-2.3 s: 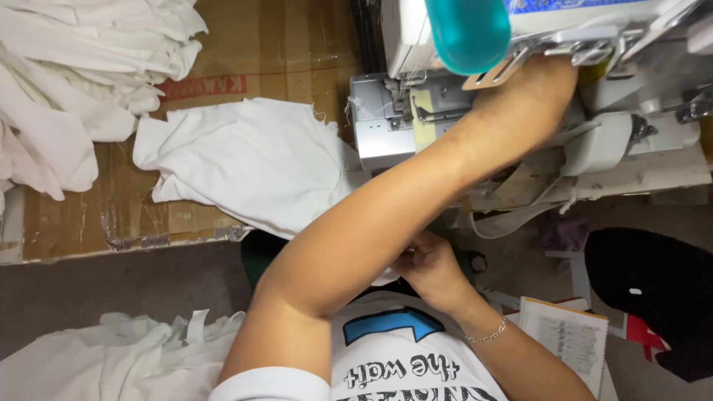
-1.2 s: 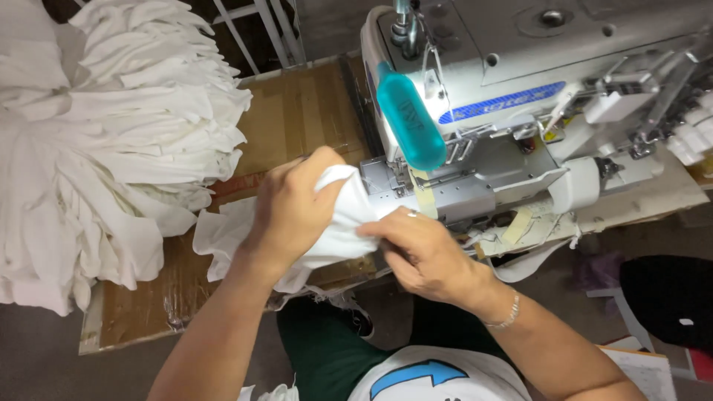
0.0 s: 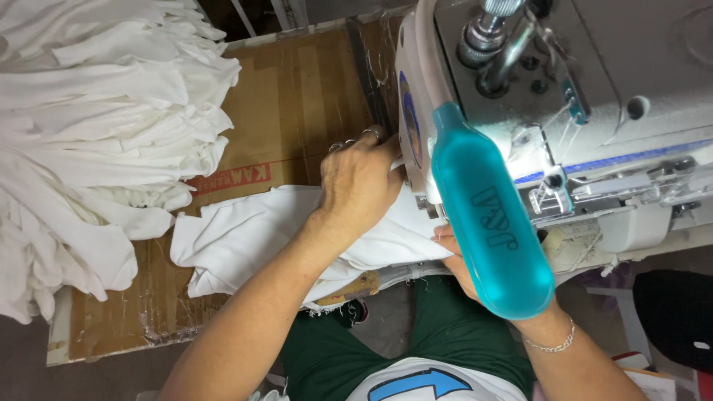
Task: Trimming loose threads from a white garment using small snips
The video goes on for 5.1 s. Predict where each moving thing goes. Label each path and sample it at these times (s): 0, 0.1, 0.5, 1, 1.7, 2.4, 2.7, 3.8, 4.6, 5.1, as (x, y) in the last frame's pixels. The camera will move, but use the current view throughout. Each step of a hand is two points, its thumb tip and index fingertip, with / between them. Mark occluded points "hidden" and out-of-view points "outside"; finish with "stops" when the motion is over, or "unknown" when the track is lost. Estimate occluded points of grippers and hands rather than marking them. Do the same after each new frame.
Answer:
left hand: (395, 166)/(397, 161) (396, 168)/(399, 160) (398, 169)/(401, 159) (398, 173)/(400, 163) (417, 202)/(409, 188) (421, 281)/(403, 248) (416, 266)/(423, 232) (405, 259)/(413, 218) (399, 251)/(412, 221) (407, 240)/(412, 230)
right hand: (443, 253)/(443, 253) (443, 255)/(440, 254) (440, 249)/(432, 250) (435, 252)/(434, 250) (440, 249)/(434, 252) (446, 245)/(444, 251) (452, 245)/(449, 249) (453, 255)/(448, 252) (451, 250)/(447, 245) (438, 247)/(432, 242)

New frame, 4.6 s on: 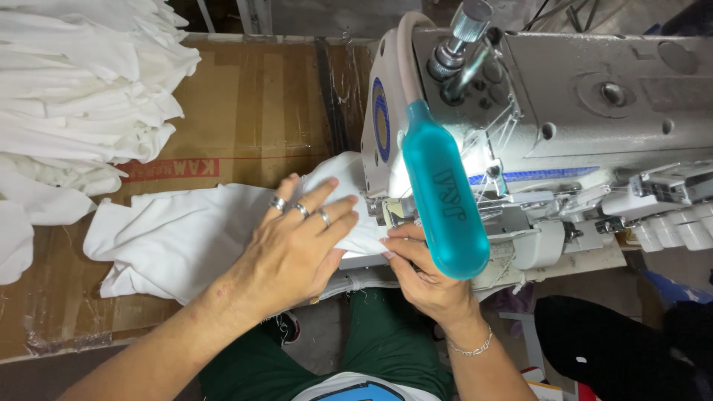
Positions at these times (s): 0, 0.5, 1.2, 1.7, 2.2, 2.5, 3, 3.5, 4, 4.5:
white garment: (228, 232) (235, 231) (245, 226) stops
left hand: (340, 247)/(355, 218) (349, 237)/(354, 227) (350, 236)/(363, 227) (346, 239)/(361, 223) (345, 242)/(358, 226) (343, 250)/(364, 230) (343, 236)/(361, 220) (342, 234)/(361, 227) (339, 233)/(358, 226) (340, 224)/(361, 217)
right hand: (388, 249)/(385, 243) (377, 244)/(372, 239) (386, 250)/(381, 252) (384, 246)/(377, 245) (383, 247)/(379, 244) (387, 252)/(381, 249) (384, 241)/(378, 238) (385, 244)/(380, 236) (384, 242)/(380, 236) (384, 235)/(381, 230)

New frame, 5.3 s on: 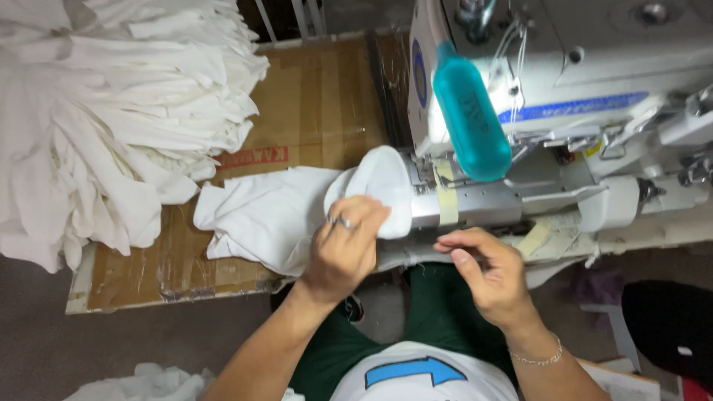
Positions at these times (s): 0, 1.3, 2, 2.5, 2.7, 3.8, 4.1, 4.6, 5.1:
white garment: (303, 212) (323, 232) (324, 231) (318, 235) (315, 232) (314, 233) (320, 234) (327, 232) (331, 230)
left hand: (376, 216)/(392, 211) (397, 327)/(410, 320) (420, 354)/(414, 316) (405, 265)/(404, 273) (397, 241)/(394, 255) (394, 235)/(389, 248) (401, 237)/(396, 251) (409, 237)/(405, 247) (543, 241)/(534, 228)
right hand: (454, 249)/(441, 241) (423, 272)/(414, 281) (423, 277)/(412, 278) (407, 307)/(405, 287) (408, 309)/(406, 296) (415, 313)/(411, 310) (419, 303)/(409, 296) (422, 300)/(415, 302) (427, 295)/(426, 292)

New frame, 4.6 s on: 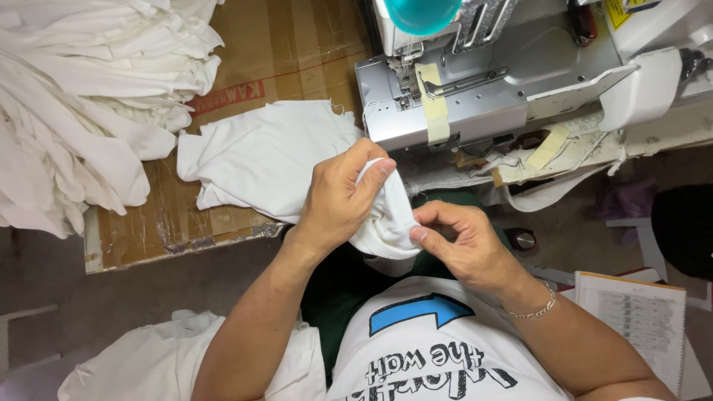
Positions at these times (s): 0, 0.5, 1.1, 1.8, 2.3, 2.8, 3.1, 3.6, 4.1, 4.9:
small thread snips: (582, 22) (582, 22) (497, 131) (392, 264) (391, 260) stops
left hand: (387, 158)/(386, 171) (544, 143)/(533, 129) (584, 10)/outside (403, 266)/(398, 241) (404, 259)/(392, 236) (403, 258)/(393, 236) (404, 261)/(395, 236) (404, 261)/(396, 234) (406, 261)/(396, 233) (399, 263)/(398, 235)
right hand: (410, 226)/(403, 230) (421, 222)/(420, 219) (436, 223)/(427, 223) (428, 235)/(427, 236) (424, 240)/(422, 238) (425, 238)/(423, 241) (425, 237)/(423, 242) (425, 236)/(425, 243) (426, 235)/(421, 237) (425, 241)/(422, 243)

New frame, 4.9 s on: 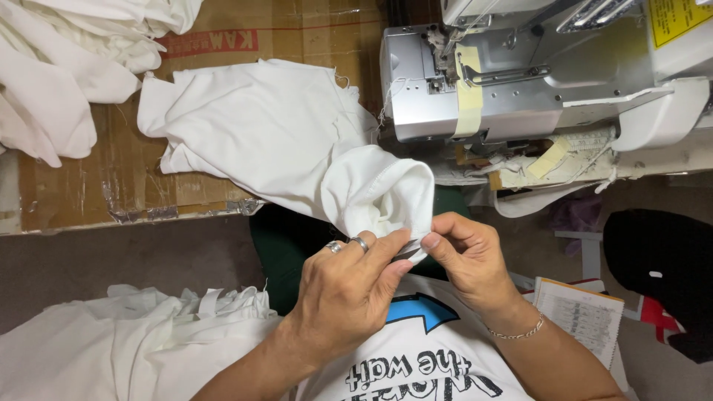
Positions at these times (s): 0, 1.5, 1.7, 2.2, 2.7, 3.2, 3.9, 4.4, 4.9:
left hand: (407, 262)/(405, 230) (412, 267)/(406, 233) (410, 267)/(404, 233) (411, 270)/(405, 232) (409, 266)/(405, 229) (402, 269)/(411, 245) (406, 270)/(402, 235) stops
right hand: (424, 238)/(419, 239) (423, 236)/(425, 250) (423, 237)/(424, 251) (426, 241)/(425, 250) (424, 242)/(427, 251) (426, 245)/(424, 255) stops

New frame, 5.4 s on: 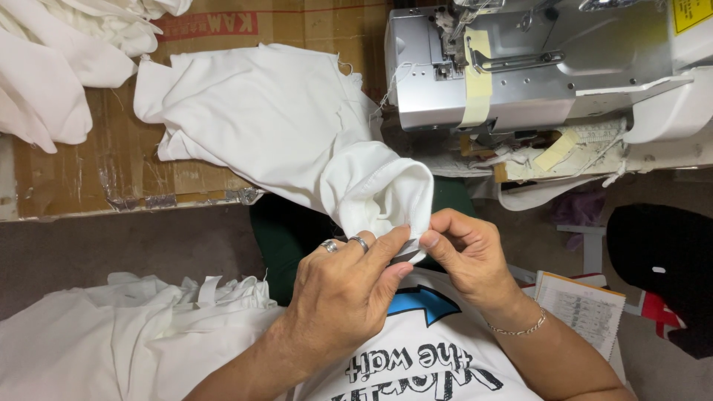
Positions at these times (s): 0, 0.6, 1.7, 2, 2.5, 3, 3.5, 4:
left hand: (408, 262)/(407, 228) (409, 265)/(404, 229) (406, 268)/(403, 234) (393, 264)/(403, 239) (402, 270)/(398, 228) stops

